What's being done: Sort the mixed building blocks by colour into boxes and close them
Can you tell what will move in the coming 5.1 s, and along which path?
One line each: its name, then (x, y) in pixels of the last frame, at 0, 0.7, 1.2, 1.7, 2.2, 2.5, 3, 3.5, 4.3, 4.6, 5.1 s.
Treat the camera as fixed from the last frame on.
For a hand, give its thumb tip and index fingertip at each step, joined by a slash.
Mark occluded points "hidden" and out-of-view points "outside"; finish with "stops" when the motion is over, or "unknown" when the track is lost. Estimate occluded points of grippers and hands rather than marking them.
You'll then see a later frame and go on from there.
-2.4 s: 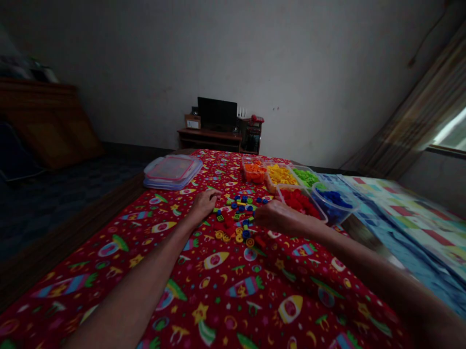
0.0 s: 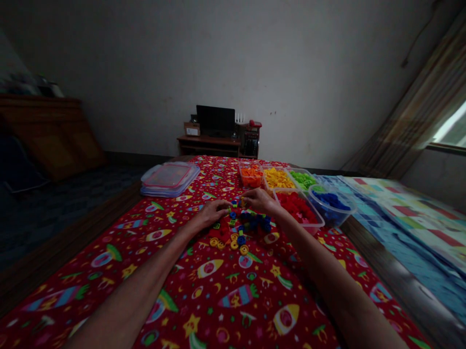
left hand: (230, 212)/(233, 208) (228, 209)/(232, 202) (228, 207)/(230, 198) (228, 208)/(230, 200) (228, 207)/(229, 201) (228, 208)/(229, 202) (233, 203)/(233, 193) (221, 195)/(223, 189) (215, 203)/(222, 202) (215, 204)/(221, 202) (221, 214)/(227, 211)
right hand: (246, 199)/(244, 206) (255, 194)/(254, 196) (242, 201)/(240, 203) (239, 206)/(238, 206) (245, 202)/(242, 202) (243, 207)/(242, 208) (234, 195)/(235, 202) (234, 197)/(239, 203) unknown

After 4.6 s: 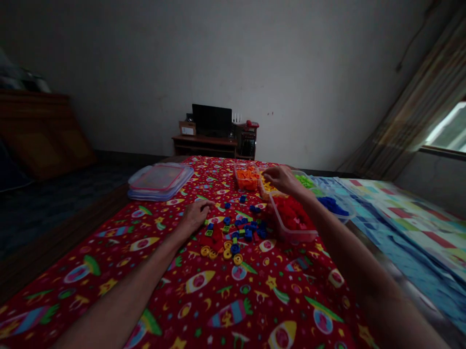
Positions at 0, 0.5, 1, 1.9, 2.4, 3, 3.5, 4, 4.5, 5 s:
handful of green blocks: hidden hidden hidden hidden (231, 205) (244, 200) hidden hidden hidden hidden
left hand: (208, 208)/(215, 207) (214, 219)/(221, 216) (225, 227)/(226, 227) (208, 225)/(208, 223) (227, 208)/(226, 199) (234, 201)/(232, 204) (217, 201)/(217, 201) (212, 227)/(218, 224) (227, 215)/(230, 217) (229, 218)/(235, 217)
right hand: (266, 177)/(263, 181) (251, 217)/(250, 218) (249, 219)/(243, 214) (238, 217)/(235, 216) (235, 209)/(232, 208) (244, 205)/(240, 201) (305, 173)/(305, 171) (262, 204)/(257, 208) (241, 229)/(242, 228) (246, 217)/(240, 215)

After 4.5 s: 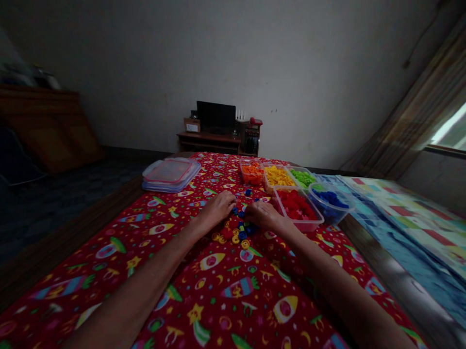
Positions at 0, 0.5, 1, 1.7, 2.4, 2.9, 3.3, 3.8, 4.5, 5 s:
left hand: (235, 206)/(237, 208) (236, 208)/(241, 208) (241, 212)/(245, 211) (235, 222)/(239, 226) (242, 208)/(243, 207) (247, 208)/(246, 203) (251, 204)/(250, 198) (250, 204)/(248, 200) (255, 200)/(253, 198) (222, 220)/(227, 220)
right hand: (247, 219)/(247, 218) (252, 208)/(246, 206) (251, 200)/(250, 197) (260, 222)/(255, 222) (268, 225)/(266, 225) (254, 207)/(255, 210) (249, 210)/(247, 208) (301, 192)/(301, 192) (256, 205)/(256, 210) (267, 213)/(264, 217)

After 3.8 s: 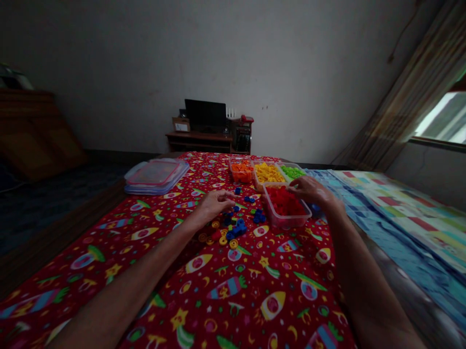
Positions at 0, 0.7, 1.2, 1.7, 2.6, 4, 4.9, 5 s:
left hand: (236, 204)/(236, 199) (241, 199)/(240, 196) (210, 221)/(215, 220) (215, 212)/(213, 215) (215, 208)/(213, 210) (223, 205)/(222, 196) (199, 226)/(205, 223) (201, 231)/(208, 226)
right hand: (288, 188)/(289, 188) (242, 204)/(243, 209) (256, 212)/(253, 215) (249, 211)/(248, 216) (235, 218)/(230, 219) (265, 182)/(258, 181) (284, 185)/(284, 184) (281, 181)/(278, 180)

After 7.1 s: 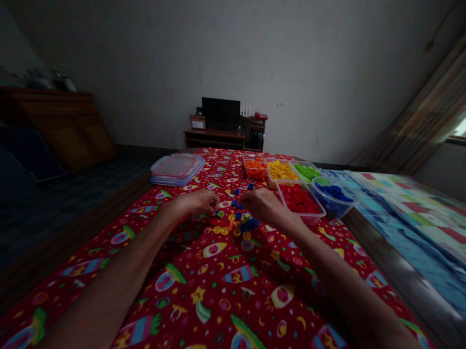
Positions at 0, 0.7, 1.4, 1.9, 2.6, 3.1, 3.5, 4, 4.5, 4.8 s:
handful of blue blocks: hidden hidden hidden (240, 207) (236, 203) (242, 199) (241, 194) (326, 183) hidden hidden
left hand: (211, 215)/(216, 215) (225, 214)/(223, 217) (214, 218)/(223, 211) (232, 208)/(237, 206) (229, 202)/(233, 198) (238, 202)/(245, 189) (241, 198)/(247, 186) (235, 197)/(239, 195) (238, 209)/(244, 204) (236, 208)/(238, 205)
right hand: (248, 202)/(248, 209) (234, 216)/(232, 217) (295, 181)/(292, 179) (246, 226)/(243, 224) (250, 206)/(246, 207) (242, 187)/(241, 193) unknown

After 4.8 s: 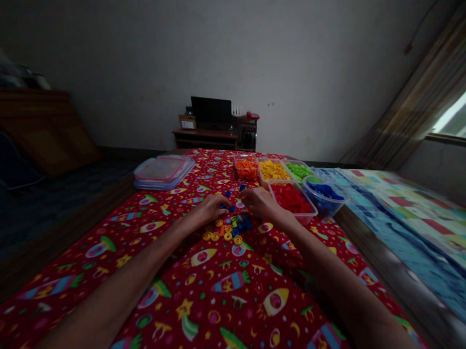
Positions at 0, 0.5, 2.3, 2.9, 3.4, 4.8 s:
handful of blue blocks: hidden hidden (235, 197) (316, 168) hidden hidden
left hand: (227, 211)/(230, 208) (220, 206)/(223, 203) (235, 194)/(237, 178) (223, 188)/(229, 186) (232, 203)/(235, 200) (228, 196)/(232, 199)
right hand: (249, 201)/(241, 199) (240, 190)/(238, 188) (230, 188)/(231, 189) (312, 173)/(310, 173) (266, 195)/(264, 200) (243, 209)/(239, 208)

